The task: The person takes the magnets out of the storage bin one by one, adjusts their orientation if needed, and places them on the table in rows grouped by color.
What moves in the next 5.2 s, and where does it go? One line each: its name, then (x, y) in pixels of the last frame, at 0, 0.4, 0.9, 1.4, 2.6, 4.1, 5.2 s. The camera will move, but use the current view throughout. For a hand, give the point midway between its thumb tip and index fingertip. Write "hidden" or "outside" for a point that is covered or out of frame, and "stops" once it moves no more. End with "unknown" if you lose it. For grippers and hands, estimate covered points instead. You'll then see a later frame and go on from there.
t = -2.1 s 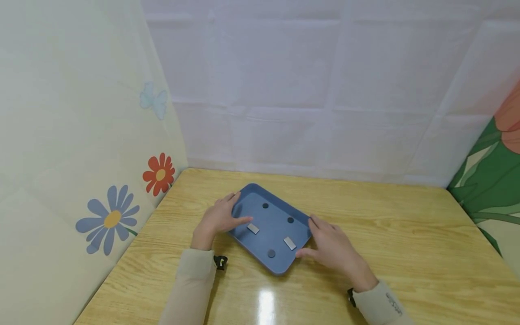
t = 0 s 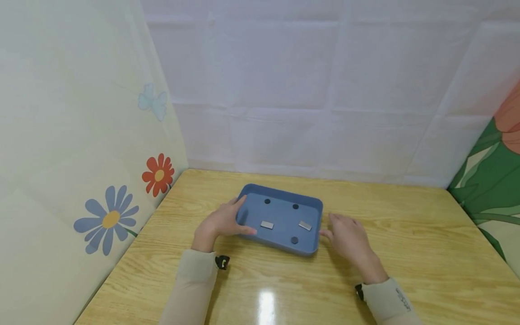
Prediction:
right hand: (317, 222) (318, 222) (307, 227) (305, 234) (304, 227) (305, 217) (295, 214)

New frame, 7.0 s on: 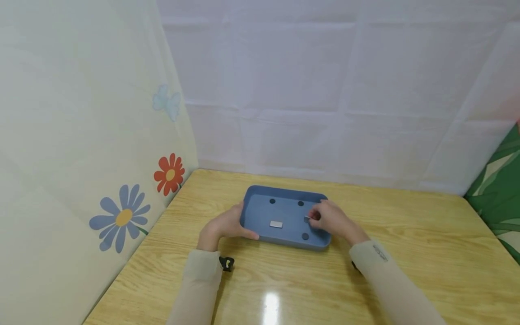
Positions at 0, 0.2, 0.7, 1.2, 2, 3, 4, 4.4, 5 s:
silver rectangular magnet: (310, 218) (309, 214) (313, 208) (330, 204) (348, 209) (345, 219) stops
right hand: (301, 221) (301, 218) (306, 212) (322, 207) (340, 211) (336, 221) (337, 217) (342, 210) (335, 203)

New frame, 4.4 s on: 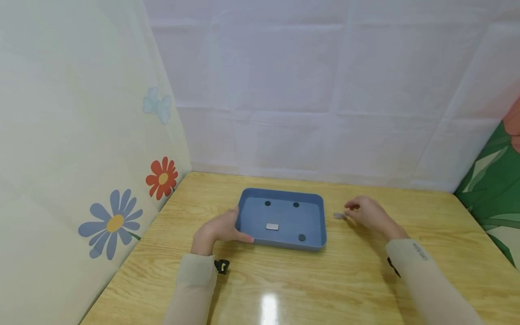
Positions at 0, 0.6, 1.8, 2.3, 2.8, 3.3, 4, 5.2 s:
silver rectangular magnet: (272, 227) (272, 227) (272, 227) (272, 227) (272, 228) (271, 227) (275, 215) (326, 209)
right hand: (336, 210) (329, 203) (277, 214) (264, 227) (265, 231) (266, 231) (270, 218) (322, 212)

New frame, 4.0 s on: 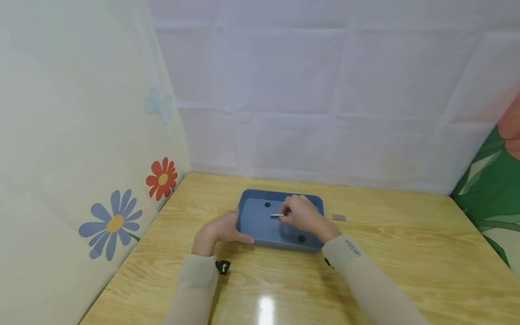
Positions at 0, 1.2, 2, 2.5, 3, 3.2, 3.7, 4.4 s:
silver rectangular magnet: (276, 216) (327, 210) (374, 216) (372, 220) stops
right hand: (271, 219) (322, 213) (369, 220) (366, 223) (365, 227) (365, 227) (363, 226) (361, 222)

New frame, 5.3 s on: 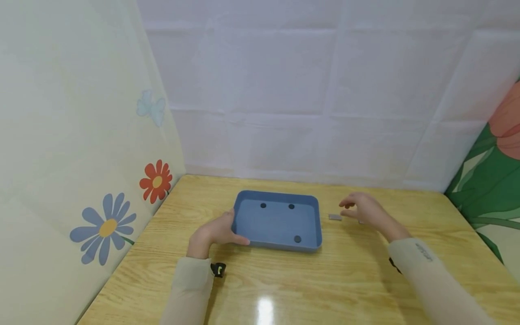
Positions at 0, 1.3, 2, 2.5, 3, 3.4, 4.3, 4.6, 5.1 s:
black round magnet: (297, 239) (297, 239) (297, 238) (295, 226) (299, 220) (314, 220) (339, 217) (336, 223) (335, 231)
right hand: (331, 210) (293, 233) (287, 240) (285, 229) (290, 224) (306, 222) (330, 220) (327, 225) (326, 233)

